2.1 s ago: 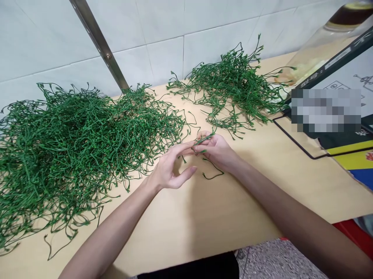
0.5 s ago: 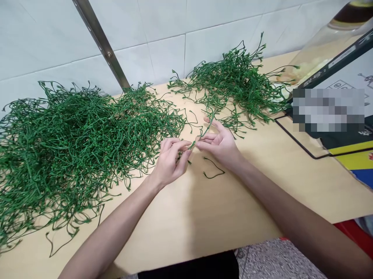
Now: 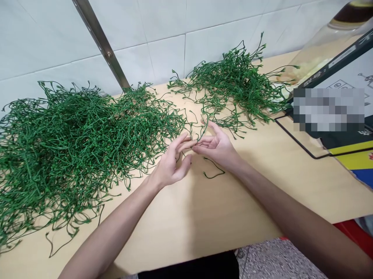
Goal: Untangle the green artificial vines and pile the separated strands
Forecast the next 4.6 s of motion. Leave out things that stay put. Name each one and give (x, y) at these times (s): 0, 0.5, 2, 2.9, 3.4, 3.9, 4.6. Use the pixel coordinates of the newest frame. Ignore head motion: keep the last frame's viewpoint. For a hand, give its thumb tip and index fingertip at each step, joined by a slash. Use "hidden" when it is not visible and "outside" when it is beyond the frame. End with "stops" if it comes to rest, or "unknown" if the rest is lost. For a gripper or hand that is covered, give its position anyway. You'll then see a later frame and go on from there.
small green vine bundle: (195, 143) (193, 144) (174, 152) hidden hidden hidden hidden
curved green vine strand: (215, 170) (215, 170) (215, 170) (179, 162) (165, 159) (168, 163) (168, 163)
left hand: (190, 157)/(188, 133) (183, 148)/(182, 136) (179, 147)/(185, 137) (215, 191)/(222, 178) (163, 140)/(164, 139) (167, 134)/(166, 135) (172, 143)/(169, 143)
right hand: (191, 151)/(202, 120) (201, 140)/(202, 126) (208, 130)/(218, 103) unknown

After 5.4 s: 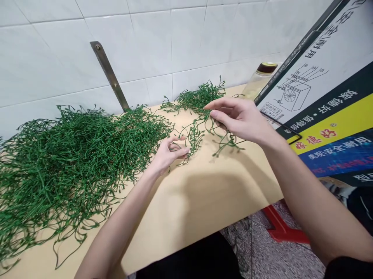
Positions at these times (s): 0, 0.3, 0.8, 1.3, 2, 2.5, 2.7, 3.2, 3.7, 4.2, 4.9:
tangled green vine cluster: (207, 133) (203, 147) (196, 144) (192, 151) (194, 152) (196, 151) (196, 150) (197, 149) (197, 150) stops
left hand: (194, 149)/(185, 139) (189, 149)/(182, 147) (198, 155)/(190, 157) (189, 150)/(188, 152) (193, 158)/(189, 159) (197, 154)/(192, 158) (191, 152)/(187, 160) (186, 146)/(187, 144) (181, 148)/(182, 149) (187, 149)/(187, 146) (193, 160)/(195, 153)
right hand: (209, 114)/(203, 111) (217, 119)/(226, 118) (202, 113)/(206, 118) (190, 149)/(185, 149) (191, 153)/(192, 156) (193, 152)/(195, 155) (194, 150)/(195, 154) (197, 151)/(198, 154) (198, 152)/(199, 153) (200, 152)/(200, 155) (194, 155)/(194, 158)

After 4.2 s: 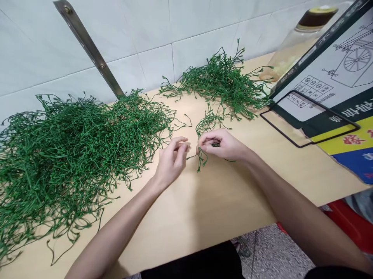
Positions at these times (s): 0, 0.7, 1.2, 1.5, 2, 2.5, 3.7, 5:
left hand: (186, 145)/(187, 141) (194, 158)/(196, 150) (194, 158)/(194, 156) (196, 160)/(194, 156) (194, 159)/(194, 158) (191, 153)/(192, 157) (189, 150)/(192, 143) (188, 149)/(196, 143)
right hand: (202, 148)/(202, 152) (195, 152)/(195, 155) (193, 153)/(194, 157) (195, 154)/(195, 158) (195, 155)/(196, 160) (193, 153)/(195, 158) (192, 148)/(193, 151) (191, 148)/(192, 150)

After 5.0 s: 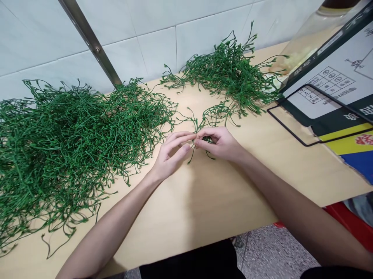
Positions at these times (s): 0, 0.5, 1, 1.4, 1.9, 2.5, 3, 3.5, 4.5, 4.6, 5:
left hand: (190, 145)/(199, 139) (190, 146)/(190, 142) (194, 149)/(198, 142) (189, 144)/(192, 137) (191, 152)/(195, 133) (194, 151)/(186, 128) (193, 148)/(184, 130) (175, 136)/(174, 132) (189, 143)/(182, 133) (190, 143)/(178, 128) (201, 157)/(186, 132)

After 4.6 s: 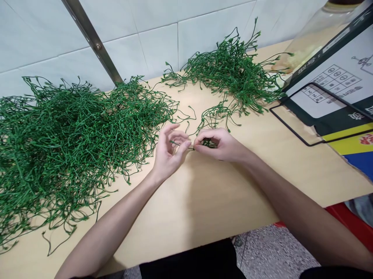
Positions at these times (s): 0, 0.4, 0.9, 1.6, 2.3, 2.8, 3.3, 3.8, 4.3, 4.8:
left hand: (191, 142)/(180, 127) (202, 156)/(187, 131) (193, 144)/(176, 127) (189, 144)/(188, 136) (192, 153)/(189, 130) (193, 150)/(188, 129) (192, 147)/(191, 135) (188, 146)/(190, 140) (187, 143)/(185, 138) (185, 145)/(181, 126)
right hand: (195, 148)/(195, 151) (193, 141)/(193, 144) (192, 143)/(191, 146) (195, 136)/(193, 140) (197, 139)/(193, 143) stops

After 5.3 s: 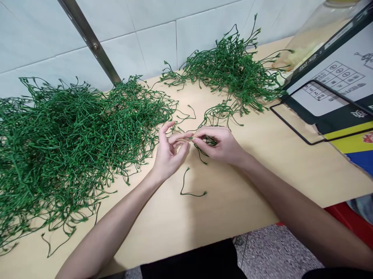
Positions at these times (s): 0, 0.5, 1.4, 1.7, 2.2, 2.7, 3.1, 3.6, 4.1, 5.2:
left hand: (191, 143)/(177, 124) (190, 142)/(188, 142) (189, 143)/(196, 149) (191, 146)/(196, 138) (195, 149)/(195, 137) (188, 142)/(192, 139) (193, 148)/(198, 141) (194, 149)/(197, 143) (190, 147)/(198, 145) (194, 147)/(195, 145)
right hand: (195, 140)/(193, 144) (194, 141)/(192, 145) (194, 141)/(192, 146) (193, 142)/(192, 147) (194, 141)/(190, 145) (193, 143)/(190, 148) (194, 142)/(191, 146) (194, 144)/(190, 149) (194, 145)/(190, 151) (191, 148)/(192, 155)

